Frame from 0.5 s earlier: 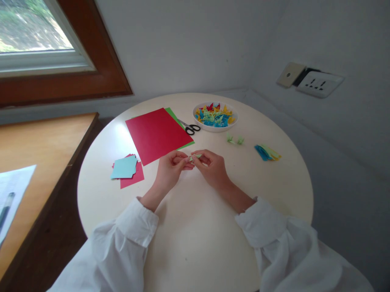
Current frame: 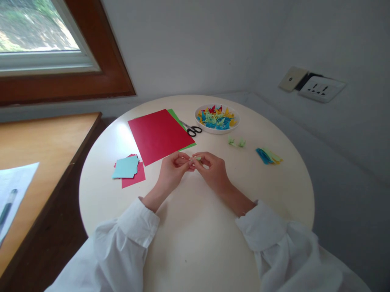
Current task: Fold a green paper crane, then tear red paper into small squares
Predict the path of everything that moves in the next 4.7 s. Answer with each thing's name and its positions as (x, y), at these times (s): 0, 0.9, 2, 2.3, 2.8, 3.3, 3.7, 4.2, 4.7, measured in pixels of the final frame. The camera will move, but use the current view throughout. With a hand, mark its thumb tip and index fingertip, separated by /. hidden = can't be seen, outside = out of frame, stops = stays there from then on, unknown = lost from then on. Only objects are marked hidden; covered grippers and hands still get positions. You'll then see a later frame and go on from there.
left hand: (197, 161)/(190, 161) (192, 160)/(191, 157) (189, 157)/(188, 158) stops

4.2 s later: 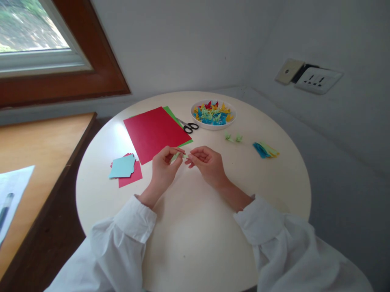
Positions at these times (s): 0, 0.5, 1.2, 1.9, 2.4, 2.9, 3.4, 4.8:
left hand: (184, 154)/(181, 157) (183, 154)/(180, 157) (188, 158)/(188, 152) (186, 158)/(188, 150) (189, 157)/(189, 155) (189, 155)/(190, 161) (186, 156)/(185, 153) (186, 151)/(185, 149)

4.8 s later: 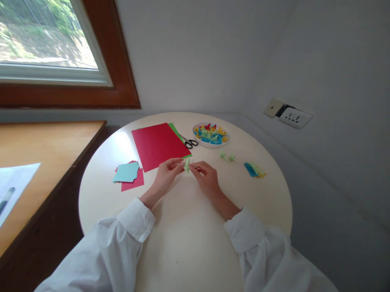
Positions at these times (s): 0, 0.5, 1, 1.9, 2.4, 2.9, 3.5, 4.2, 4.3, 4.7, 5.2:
light green folded paper crane: (187, 165) (186, 166) (186, 166) (188, 166) (188, 166) (187, 164) (187, 163) (187, 170) (187, 170) (186, 174) (185, 176)
left hand: (187, 163)/(185, 161) (188, 168)/(185, 163) (187, 168)/(186, 166) (185, 164)/(186, 161) (184, 164)/(184, 162) (182, 160)/(180, 166) (183, 162)/(180, 163) (187, 168)/(186, 169) (188, 168)/(187, 170) (189, 169)/(187, 171) (188, 173)/(189, 176)
right hand: (190, 167)/(188, 167) (189, 168)/(187, 166) (190, 168)/(188, 164) (193, 166)/(192, 162) (193, 166)/(192, 163) (194, 166)/(192, 162) (193, 164)/(196, 157) (189, 168)/(188, 169) (188, 168)/(188, 168) (186, 170)/(191, 165) (185, 173)/(192, 170)

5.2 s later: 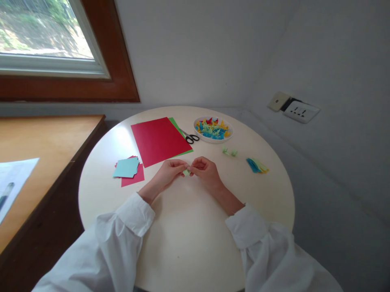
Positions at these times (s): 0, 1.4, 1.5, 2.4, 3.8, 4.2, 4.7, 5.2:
light green folded paper crane: (186, 171) (190, 162) (189, 162) (190, 166) (190, 163) (189, 168) (187, 164) (187, 164)
left hand: (190, 168)/(190, 171) (190, 163)/(187, 159) (191, 163)/(187, 159) (191, 163)/(189, 161) (192, 169)/(190, 159) (191, 166)/(187, 165) stops
right hand: (186, 168)/(194, 166) (187, 166)/(194, 164) (187, 165)/(195, 163) (190, 163)/(188, 162) (192, 162)/(193, 158) (190, 165)/(190, 161) stops

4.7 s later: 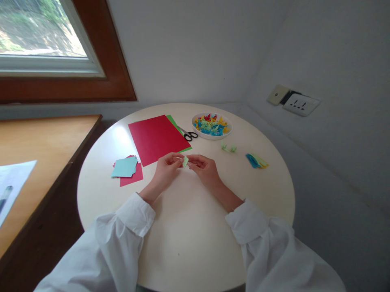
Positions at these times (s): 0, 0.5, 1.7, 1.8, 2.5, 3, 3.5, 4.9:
left hand: (186, 160)/(184, 158) (188, 159)/(186, 159) (190, 161)/(189, 161) (189, 161)/(188, 161) (186, 162)/(186, 162) (188, 161)/(188, 156) (188, 160)/(188, 160) (190, 163)/(188, 167)

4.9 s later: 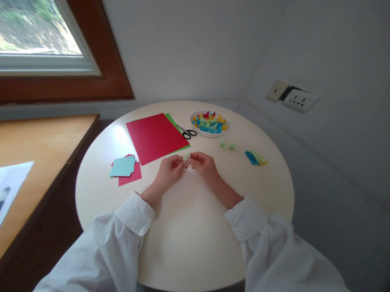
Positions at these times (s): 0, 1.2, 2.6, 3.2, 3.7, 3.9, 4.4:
right hand: (187, 159)/(188, 159) (186, 160)/(190, 164) (190, 154)/(191, 159) (186, 157)/(193, 170) (187, 157)/(190, 170) (187, 157)/(191, 170) (190, 155)/(194, 169)

